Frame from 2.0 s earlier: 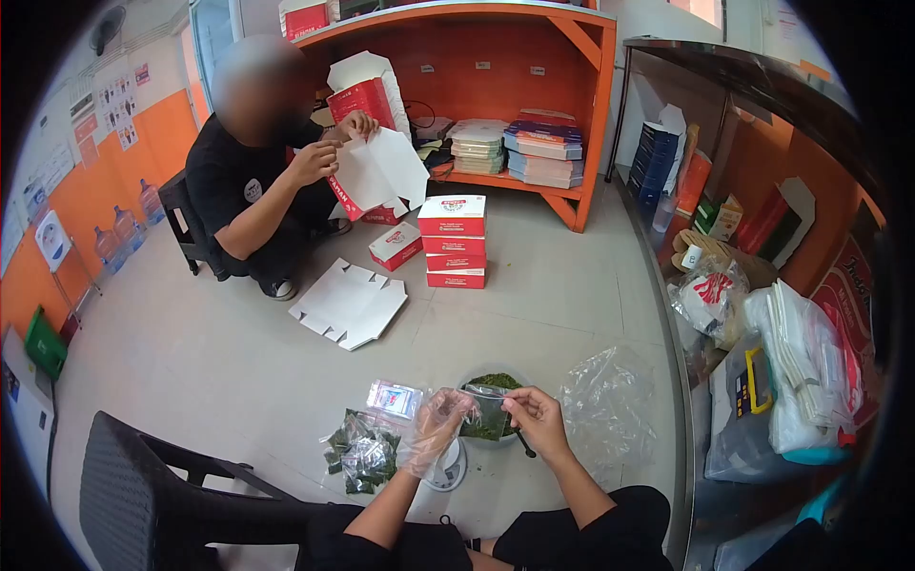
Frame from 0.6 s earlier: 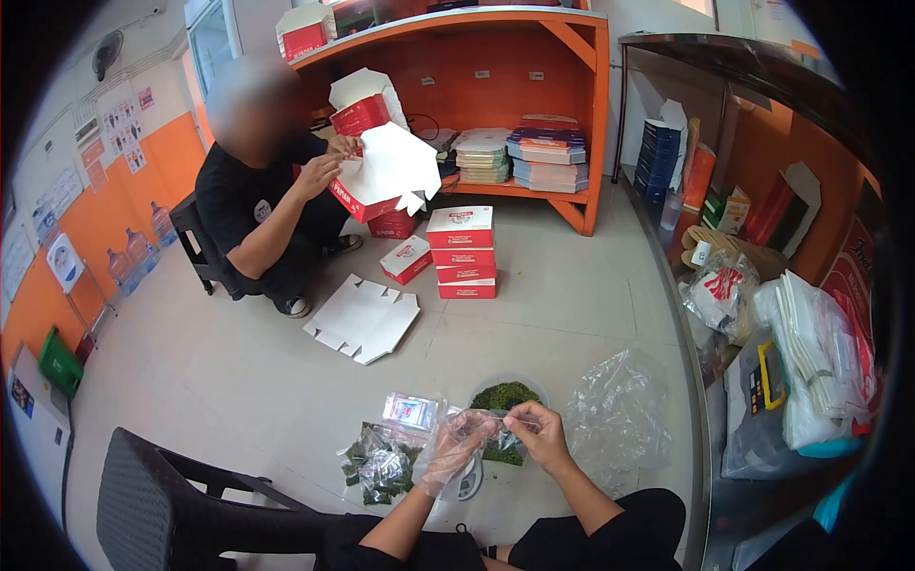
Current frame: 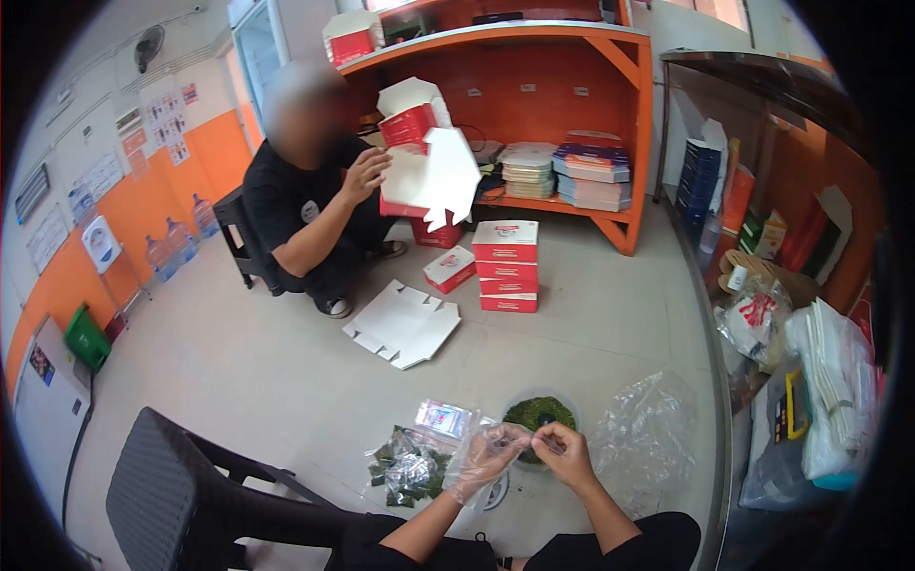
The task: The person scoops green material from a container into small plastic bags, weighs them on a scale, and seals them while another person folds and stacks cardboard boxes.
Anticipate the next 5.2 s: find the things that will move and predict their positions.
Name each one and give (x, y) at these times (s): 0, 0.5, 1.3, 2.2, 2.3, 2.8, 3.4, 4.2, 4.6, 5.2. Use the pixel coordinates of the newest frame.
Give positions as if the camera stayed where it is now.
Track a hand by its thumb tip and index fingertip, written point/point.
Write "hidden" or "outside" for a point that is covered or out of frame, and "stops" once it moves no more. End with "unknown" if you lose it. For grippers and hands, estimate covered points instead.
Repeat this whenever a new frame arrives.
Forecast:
small clear plastic bag: (525, 441) (518, 444) (513, 455) (450, 476) hidden hidden hidden hidden hidden hidden
small clear zip bag: hidden hidden hidden (476, 428) (474, 428) (438, 421) (529, 468) (530, 463) (529, 455) (523, 441)
left hand: (524, 439)/(522, 437) (503, 429)/(504, 432) (517, 443)/(514, 445) (348, 396)/(355, 396) (348, 398)/(356, 399) (434, 437)/(423, 408) (518, 462)/(513, 464) (531, 468)/(535, 470) (530, 466)/(521, 464) (511, 451)/(512, 439)
right hand: (534, 441)/(536, 441) (530, 448)/(534, 445) (529, 454)/(539, 458) (458, 474)/(460, 480) (458, 445)/(467, 439) (437, 445)/(441, 432) (550, 474)/(547, 475) (532, 475)/(539, 479) (544, 470)/(551, 474) (540, 455)/(548, 456)

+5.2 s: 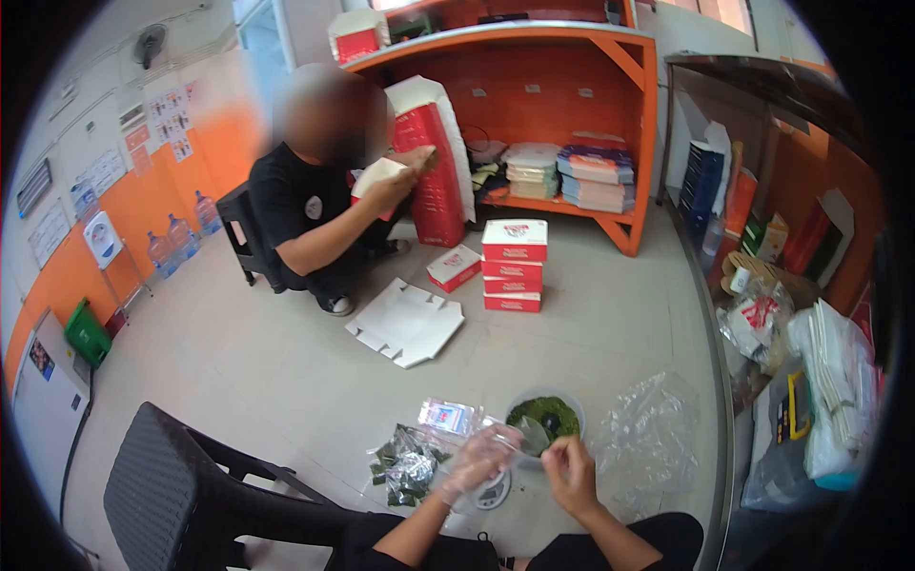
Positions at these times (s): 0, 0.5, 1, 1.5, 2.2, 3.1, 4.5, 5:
black long-handled spoon: (555, 431) (555, 431) (555, 431) (555, 431) (579, 429) (563, 436) (593, 408) (606, 405)
small clear zip bag: (529, 438) (544, 444) (526, 449) (531, 460) (473, 427) (474, 426) (505, 408) (547, 405)
left hand: (517, 449)/(517, 437) (523, 460)/(522, 448) (517, 450)/(517, 437) (539, 487)/(541, 446) (495, 433)/(484, 411) (490, 431)/(480, 413) (516, 413)/(510, 389) (555, 412)/(556, 388)
right hand: (546, 453)/(553, 454) (562, 440)/(556, 445) (537, 455)/(547, 450) (545, 462)/(553, 460) (578, 433)/(577, 426) (575, 437)/(569, 435) (632, 412)/(618, 414) (636, 402)/(622, 406)

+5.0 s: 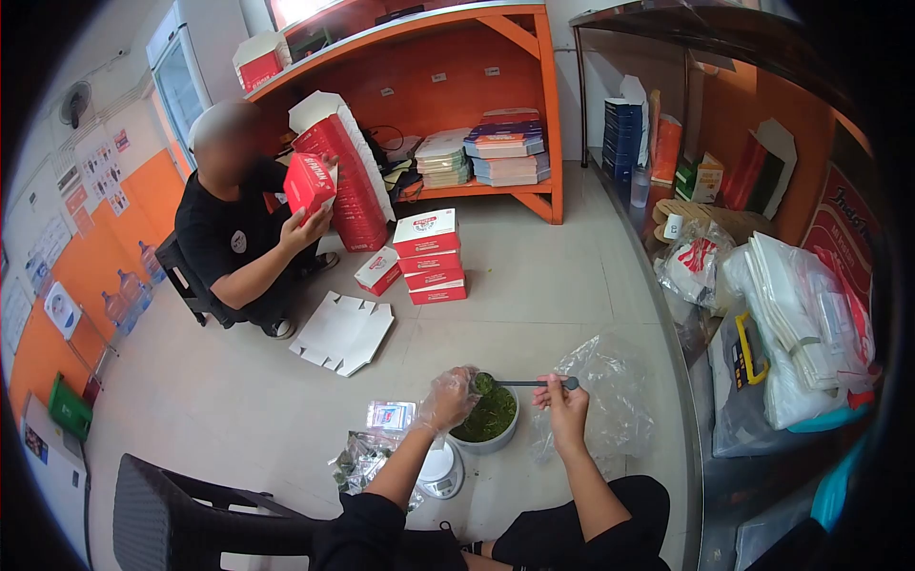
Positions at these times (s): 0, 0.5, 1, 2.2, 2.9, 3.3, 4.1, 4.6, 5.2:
black long-handled spoon: (523, 383) (498, 403) (494, 401) (497, 414) (499, 421) stops
small clear zip bag: (463, 391) (473, 400) (466, 396) (465, 399) (485, 399) (482, 396) (423, 467) (416, 458) (415, 456)
left hand: (478, 397)/(474, 373) (491, 400)/(473, 377) (486, 393)/(469, 379) (476, 393)/(461, 375) (491, 400)/(471, 372) (435, 411)/(408, 374) (390, 461)/(394, 455) (390, 482)/(387, 471) (376, 442)/(365, 445)
right hand: (553, 375)/(541, 381) (503, 411)/(504, 403) (504, 422)/(502, 409) (493, 414)/(500, 402) (501, 400)/(503, 396) (499, 399)/(502, 396) (437, 466)/(441, 466) (424, 461)/(428, 461) (474, 494)/(479, 496)

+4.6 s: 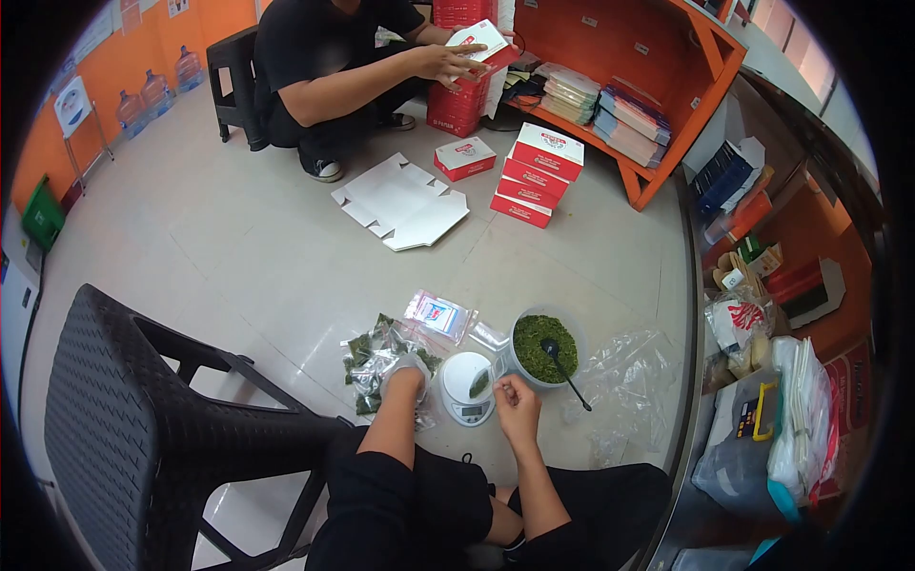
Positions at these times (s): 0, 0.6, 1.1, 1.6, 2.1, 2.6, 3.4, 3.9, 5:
small clear zip bag: (483, 380) (475, 375) (475, 375) (475, 375) (476, 379) (573, 371) (583, 359) stops
left hand: (420, 391)/(415, 376) (439, 345)/(417, 343) (442, 334)/(413, 326) (442, 329)/(417, 325) (454, 327)/(433, 319) (563, 382)/(566, 357) (574, 361)/(569, 356) (575, 362)/(571, 360) (577, 362)/(574, 362)
right hand: (496, 387)/(498, 387) (503, 432)/(505, 435) (499, 435)/(500, 438) (493, 437)/(495, 440) (483, 394)/(480, 401) (584, 361)/(583, 360) (590, 346)/(590, 348) (589, 349)/(587, 350) (583, 352)/(583, 351)

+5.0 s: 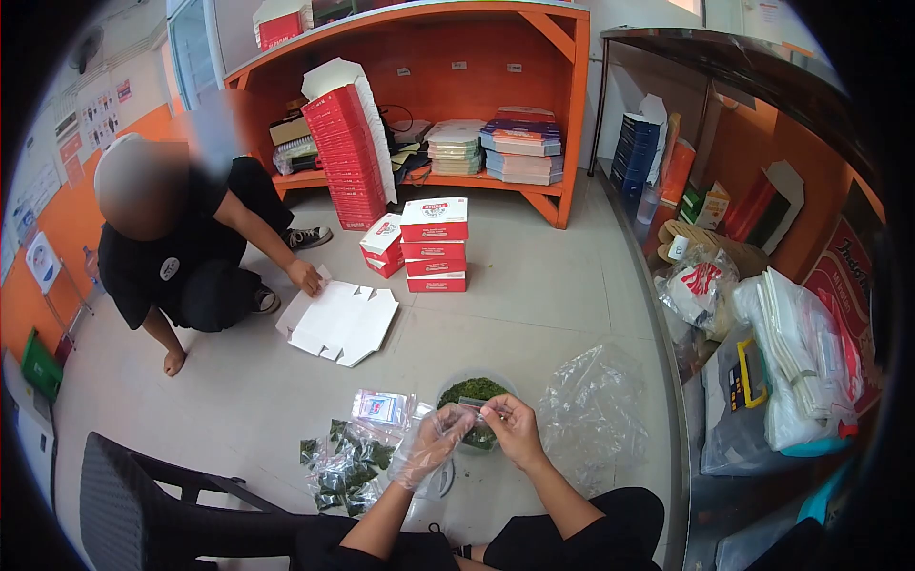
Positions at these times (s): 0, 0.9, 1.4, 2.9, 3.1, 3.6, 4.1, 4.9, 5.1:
small clear zip bag: (476, 420) (470, 431) (465, 429) (385, 491) (385, 476) hidden hidden hidden hidden
small clear zip bag: hidden hidden hidden (413, 416) (413, 416) (411, 411) (409, 407) (379, 403) (424, 424)
left hand: (476, 422)/(477, 422) (473, 428)/(471, 428) (466, 424)/(460, 418) (270, 402)/(280, 399) (256, 407)/(265, 404) (273, 404)/(281, 404) (301, 401)/(307, 402) (363, 413)/(359, 410) (414, 430)/(413, 423)
right hand: (482, 410)/(484, 409) (474, 420)/(477, 418) (472, 419)/(477, 416) (411, 486)/(411, 481) (393, 460)/(393, 462) (420, 417)/(423, 416) (416, 401)/(415, 399) (388, 407)/(400, 402) (438, 420)/(454, 415)

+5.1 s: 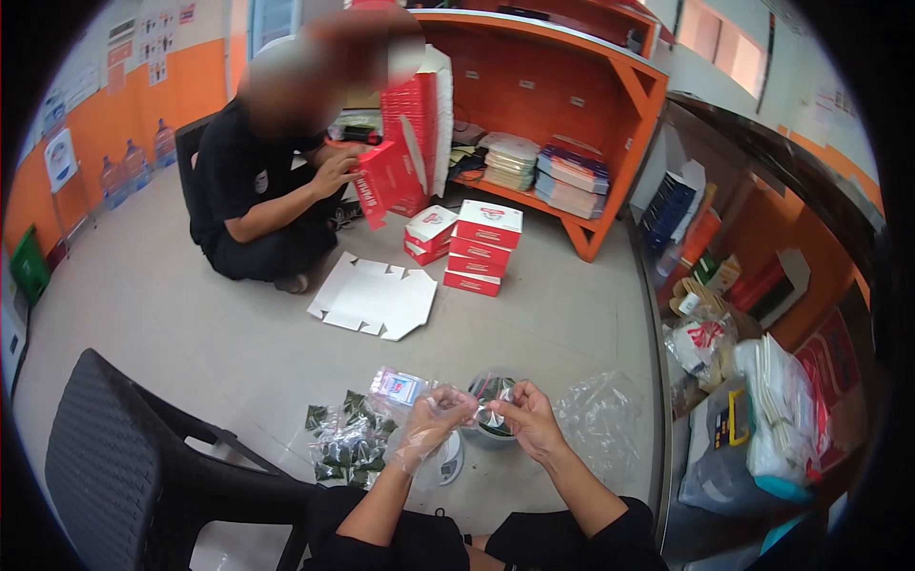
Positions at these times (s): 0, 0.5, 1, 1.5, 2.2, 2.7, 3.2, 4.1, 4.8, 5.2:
black long-handled spoon: (518, 416) (518, 416) (518, 416) (518, 416) (518, 416) (518, 416) (518, 416) (518, 416) (518, 416) (524, 446)
small clear zip bag: (489, 404) (508, 441) (518, 420) (505, 419) (500, 421) (510, 415) (507, 411) (452, 397) (432, 386) (430, 386)
left hand: (477, 409)/(473, 403) (502, 443)/(497, 437) (510, 433)/(504, 428) (508, 443)/(495, 438) (485, 422)/(482, 415) (487, 416)/(485, 419) (492, 425)/(481, 414) (464, 399)/(452, 379) (448, 388)/(433, 370) (448, 385)/(432, 367)
right hand: (498, 403)/(512, 401) (508, 449)/(510, 444) (509, 442)/(517, 445) (509, 438)/(514, 443) (511, 433)/(518, 436) (530, 414)/(525, 415) (516, 425)/(526, 421) (525, 439)/(522, 423) (492, 425)/(491, 418) (541, 461)/(539, 451)

